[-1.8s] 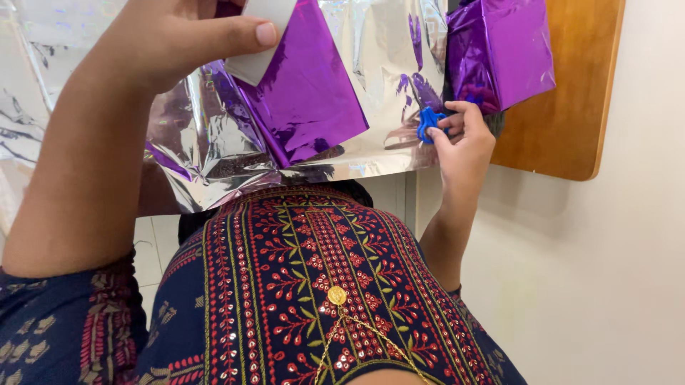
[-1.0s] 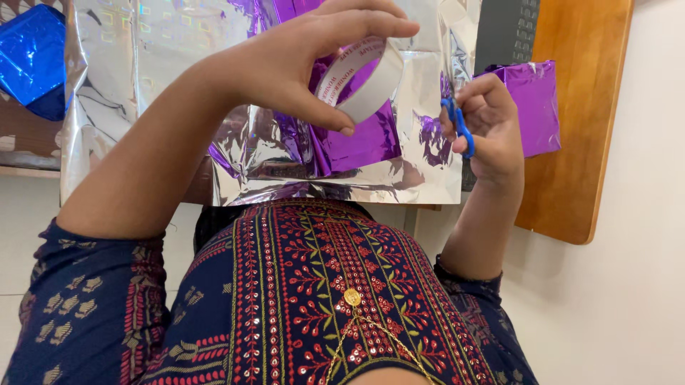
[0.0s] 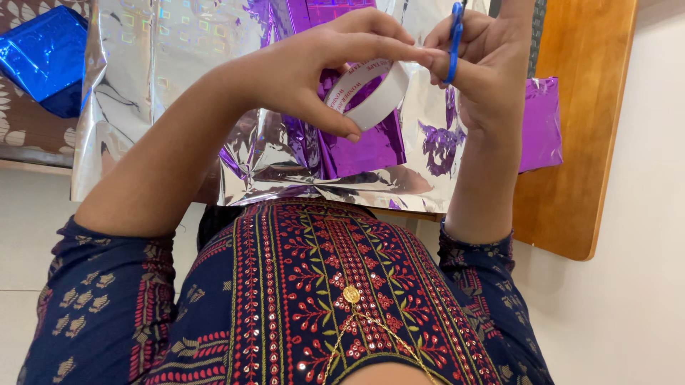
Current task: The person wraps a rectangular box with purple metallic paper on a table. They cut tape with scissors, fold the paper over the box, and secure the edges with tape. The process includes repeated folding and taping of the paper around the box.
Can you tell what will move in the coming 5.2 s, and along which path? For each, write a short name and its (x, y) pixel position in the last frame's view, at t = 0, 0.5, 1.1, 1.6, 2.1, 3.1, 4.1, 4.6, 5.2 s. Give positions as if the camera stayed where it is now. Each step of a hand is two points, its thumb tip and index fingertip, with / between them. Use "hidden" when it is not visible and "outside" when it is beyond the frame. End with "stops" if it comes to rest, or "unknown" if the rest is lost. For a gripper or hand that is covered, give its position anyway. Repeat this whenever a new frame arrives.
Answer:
roll of clear tape: (365, 93) (358, 103) (350, 105) (347, 102) (352, 96) (356, 98) (352, 96) (356, 99) (359, 103)
blue-handled scissors: (455, 37) (465, 26) (456, 28) (501, 27) (429, 91) (424, 89) (428, 98) (424, 94) (421, 91)
left hand: (351, 141)/(415, 60) (338, 149)/(411, 47) (329, 150)/(411, 38) (327, 150)/(409, 30) (332, 146)/(405, 15) (336, 146)/(410, 19) (333, 144)/(407, 18) (339, 145)/(412, 21) (340, 148)/(415, 27)
right hand: (427, 52)/outside (433, 39)/outside (427, 44)/outside (489, 56)/(488, 20) (446, 121)/(416, 83) (423, 109)/(422, 82) (453, 127)/(424, 95) (445, 121)/(415, 91) (429, 112)/(419, 87)

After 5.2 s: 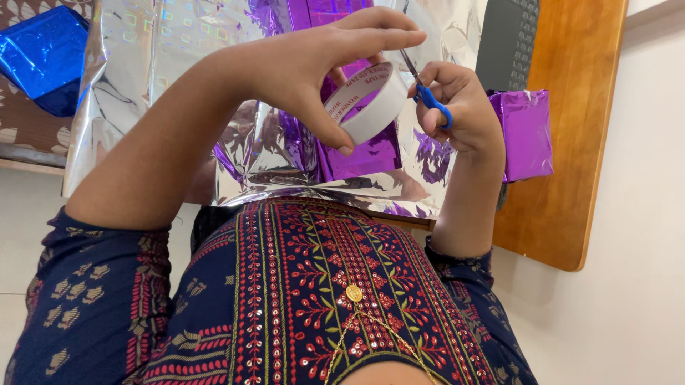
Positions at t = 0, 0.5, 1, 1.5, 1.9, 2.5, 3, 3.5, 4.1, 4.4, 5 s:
roll of clear tape: (364, 104) (359, 115) (355, 109) (355, 110) (354, 111) (343, 107) (346, 126) (342, 147) (287, 119) (254, 98) (257, 99)
blue-handled scissors: (425, 93) (429, 91) (449, 110) (444, 120) (441, 122) (440, 119) (426, 117) stops
small piece of clear tape: hidden (419, 39) hidden hidden hidden hidden hidden (403, 76) (438, 58) (422, 62) (409, 49)
left hand: (344, 147)/(420, 32) (339, 151)/(423, 24) (338, 150)/(411, 2) (334, 152)/(402, 8) (335, 151)/(403, 9) (327, 151)/(382, 3) (332, 170)/(398, 32) (323, 195)/(405, 74) (278, 165)/(332, 80) (257, 128)/(291, 48) (306, 106)/(358, 53)
right hand: (429, 115)/(419, 92) (418, 115)/(428, 92) (421, 122)/(460, 99) (431, 126)/(454, 132) (440, 125)/(446, 128) (439, 127)/(443, 124) (433, 109)/(441, 106) (405, 72)/(440, 23) (439, 57)/(488, 30) (427, 57)/(465, 38) (413, 44)/(450, 20)

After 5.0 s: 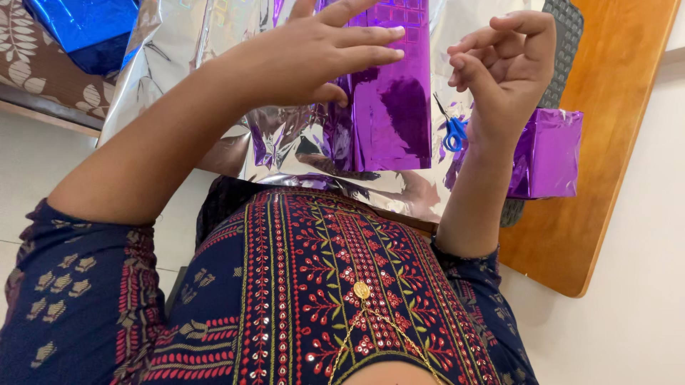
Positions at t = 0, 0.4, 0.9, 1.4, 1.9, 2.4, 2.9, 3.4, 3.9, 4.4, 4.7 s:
roll of clear tape: (268, 51) (252, 18) stops
small piece of clear tape: (452, 56) (443, 25) (389, 2) (373, 8) (373, 14) (367, 8) (364, 5) (365, 12) (364, 11) (364, 1) outside
left hand: (336, 101)/(400, 53) (347, 84)/(376, 58) (343, 80)/(368, 52) (341, 73)/(369, 47) (338, 75)/(363, 51) (336, 75)/(360, 52) (335, 75)/(359, 51) (336, 74)/(359, 50) (336, 72)/(360, 49) (341, 75)/(364, 49) (342, 76)/(366, 48)
right hand: (457, 50)/(500, 30) (452, 23)/outside outside outside (387, 1)/outside outside outside outside outside outside outside

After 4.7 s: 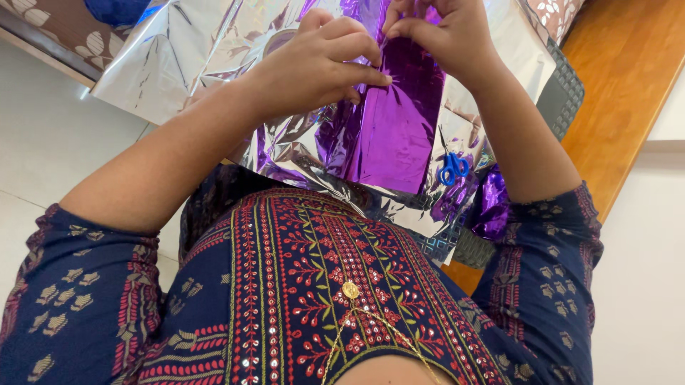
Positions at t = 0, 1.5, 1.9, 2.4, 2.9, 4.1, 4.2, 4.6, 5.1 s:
small piece of clear tape: (386, 37) (389, 34) (391, 31) (392, 37) (393, 41) (395, 25) (398, 17) (395, 22) (393, 28)
right hand: (399, 31)/(402, 25) (407, 24)/(424, 16) (407, 23)/(423, 14) (409, 27)/(426, 20) (408, 31)/(426, 23) (406, 17)/(411, 10) (407, 13)/(413, 6) (428, 2)/(434, 3) (406, 23)/(417, 26)

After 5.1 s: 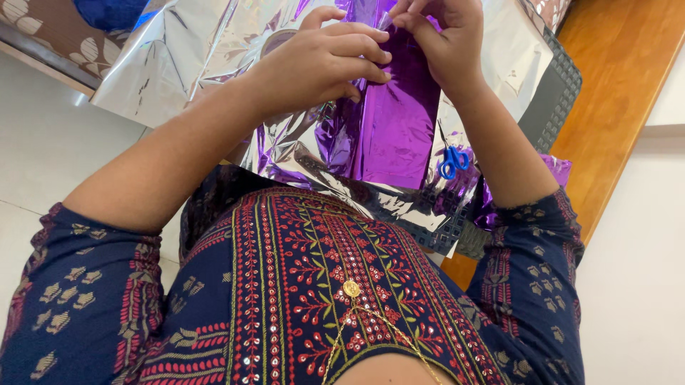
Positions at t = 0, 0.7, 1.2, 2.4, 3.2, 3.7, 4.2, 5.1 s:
left hand: (361, 105)/(389, 82) (360, 105)/(385, 82) (356, 105)/(384, 85) (363, 102)/(386, 82) (356, 103)/(381, 81) (358, 105)/(381, 84) (359, 122)/(384, 103) unknown
right hand: (400, 16)/(411, 19) (399, 21)/(404, 20) (404, 26)/(407, 24) (405, 57)/(403, 17) (404, 96)/(397, 35) (398, 94)/(405, 30) (401, 120)/(404, 73) (423, 167)/(443, 125)

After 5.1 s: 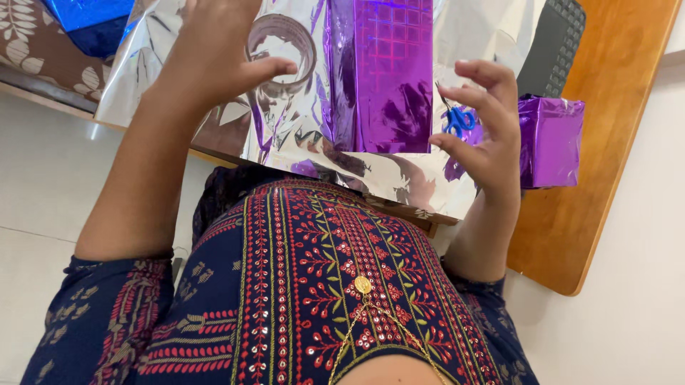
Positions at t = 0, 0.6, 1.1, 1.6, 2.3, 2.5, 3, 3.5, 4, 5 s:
roll of clear tape: (279, 53) (314, 63) (359, 76) (403, 86) (411, 67) (415, 70) (415, 61) (410, 58) (395, 64) (403, 70)
right hand: (423, 141)/(442, 95) (406, 153)/(429, 112) (381, 104)/(397, 73) (450, 103)/(448, 63) (418, 69)/(443, 33) (434, 64)/(452, 36) (462, 64)/(463, 33) (442, 66)/(457, 29) (416, 76)/(443, 45) (416, 92)/(450, 52)

